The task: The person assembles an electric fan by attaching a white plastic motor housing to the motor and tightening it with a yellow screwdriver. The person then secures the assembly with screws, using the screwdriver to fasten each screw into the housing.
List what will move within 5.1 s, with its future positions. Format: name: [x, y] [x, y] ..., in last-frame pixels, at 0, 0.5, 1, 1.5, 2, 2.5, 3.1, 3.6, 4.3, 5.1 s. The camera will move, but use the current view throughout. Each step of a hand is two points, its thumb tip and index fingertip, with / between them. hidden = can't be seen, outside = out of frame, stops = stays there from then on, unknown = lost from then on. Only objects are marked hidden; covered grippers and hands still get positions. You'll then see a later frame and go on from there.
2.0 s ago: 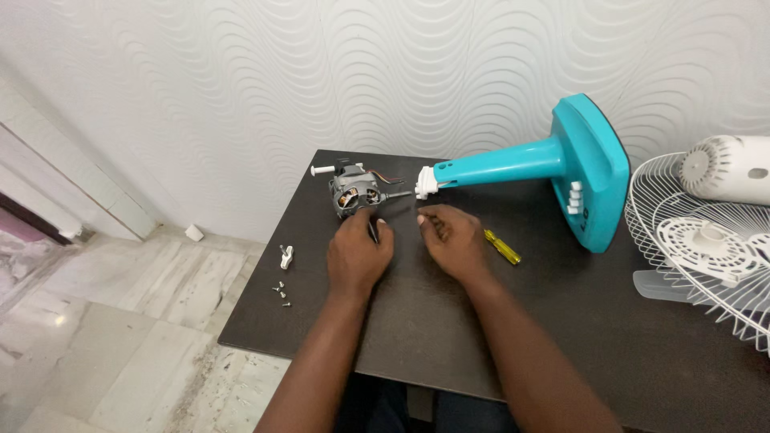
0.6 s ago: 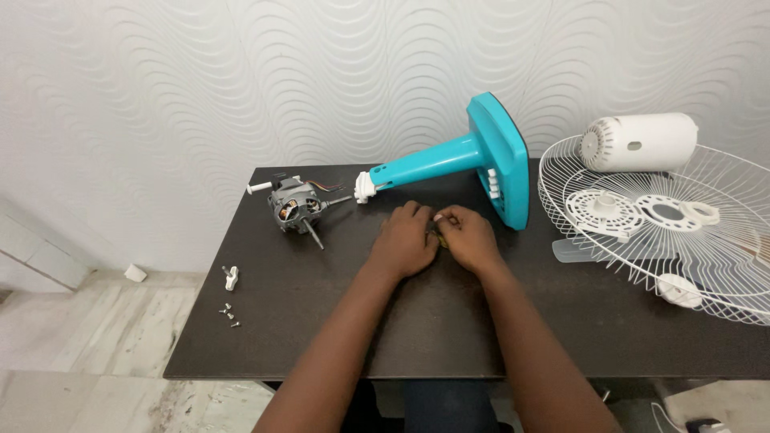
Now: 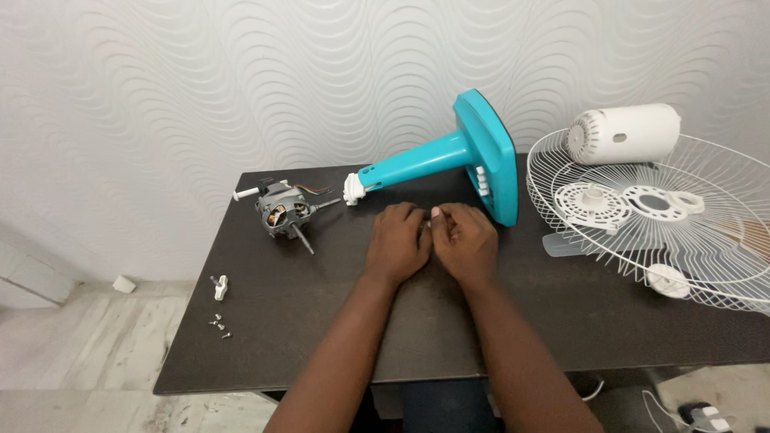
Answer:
white round slotted motor housing plate: [591, 203] [591, 203] [591, 203] [591, 203] [604, 229] [624, 223] [603, 284] [534, 311] [463, 292] [432, 288]
left hand: [429, 227]/[425, 215] [440, 236]/[442, 223] [468, 256]/[476, 241] [474, 256]/[481, 242] [488, 276]/[497, 266] [498, 283]/[507, 274] [489, 271]/[493, 254] [461, 248]/[474, 249] [449, 231]/[448, 234] [383, 235]/[377, 238]
right hand: [436, 212]/[441, 212] [564, 180]/[552, 208] [597, 195]/[639, 172] [592, 221]/[630, 189] [595, 237]/[616, 221] [628, 223]/[654, 224] [610, 280]/[641, 281] [547, 306]/[570, 296] [470, 287]/[493, 281] [444, 286]/[458, 269]

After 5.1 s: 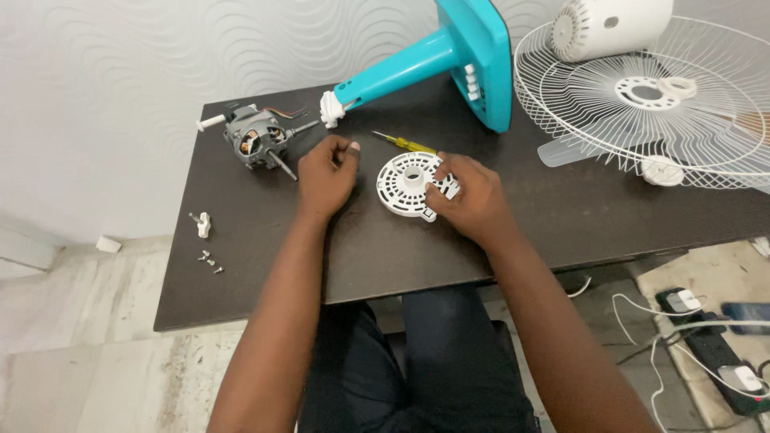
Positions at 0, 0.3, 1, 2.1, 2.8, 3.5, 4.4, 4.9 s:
white round slotted motor housing plate: [414, 184] [390, 182] [331, 160] [336, 162] [329, 175] [327, 172] [319, 172] [318, 171]
left hand: [356, 146]/[350, 152] [346, 139]/[343, 149] [319, 146]/[303, 124] [333, 162]/[321, 136] [238, 159]/[225, 151] [246, 149]/[210, 142] [262, 153]/[224, 159] [264, 150]/[220, 140]
right hand: [427, 188]/[441, 168] [408, 186]/[418, 169] [343, 154]/[344, 143] [345, 147]/[343, 143] [348, 152]/[338, 138] [349, 154]/[337, 135] [340, 155]/[330, 137] [336, 149]/[329, 131]

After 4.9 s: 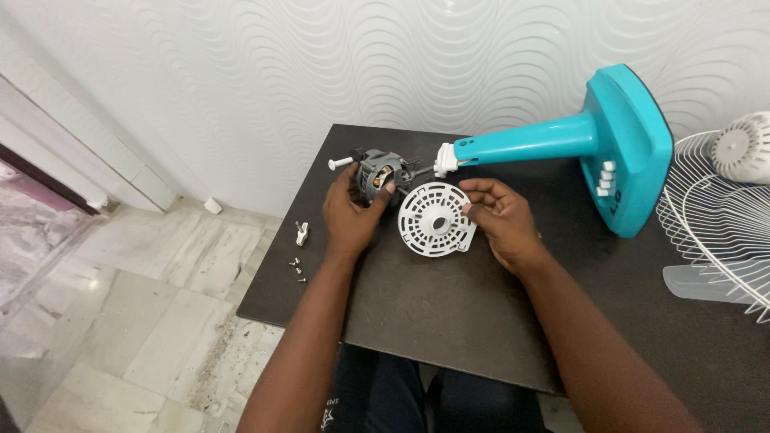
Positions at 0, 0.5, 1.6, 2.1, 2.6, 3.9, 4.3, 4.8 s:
white round slotted motor housing plate: [436, 220] [428, 208] [392, 189] [393, 185] [395, 190] [384, 190] [384, 195] [380, 195]
grey metal fan motor: [381, 174] [385, 175] [383, 184] [385, 183] [382, 179] [384, 190] stops
left hand: [392, 188]/[354, 164] [394, 192]/[366, 170] [374, 195]/[362, 172] [364, 181]/[367, 174] [361, 174]/[367, 172] [365, 181]/[368, 183] stops
right hand: [463, 207]/[461, 185] [458, 207]/[461, 185] [422, 183]/[426, 170] [424, 180]/[430, 167] [425, 184]/[430, 171] [412, 195]/[409, 196] [412, 199]/[408, 199] [410, 195]/[416, 175]

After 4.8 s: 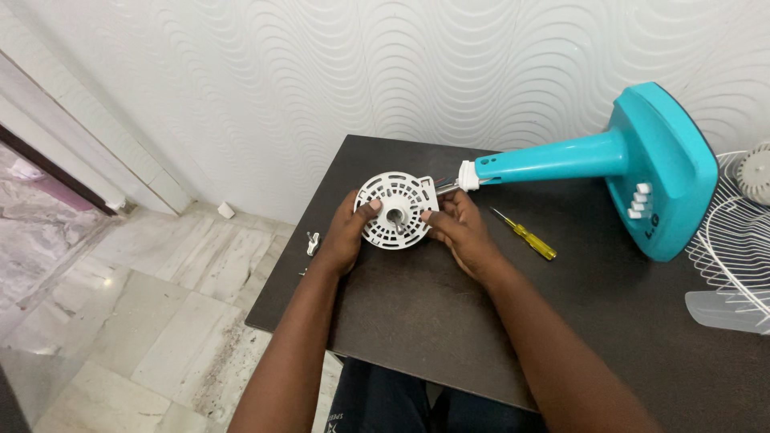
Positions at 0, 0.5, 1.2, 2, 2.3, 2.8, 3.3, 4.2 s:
small silver screw: hidden hidden hidden [298, 275] [316, 264] [348, 245] [382, 224] [387, 211]
left hand: [376, 202]/[380, 194] [371, 207]/[379, 196] [374, 198]/[387, 202] [368, 213]/[349, 203] [342, 261]/[329, 250] [305, 270]/[302, 267] [379, 225]/[375, 218] [382, 219]/[383, 206]
right hand: [425, 212]/[432, 192] [413, 225]/[412, 192] [419, 216]/[422, 195] [415, 220]/[422, 186] [414, 225]/[421, 189] [414, 222]/[421, 186] [418, 218]/[426, 186] [424, 221]/[427, 186]

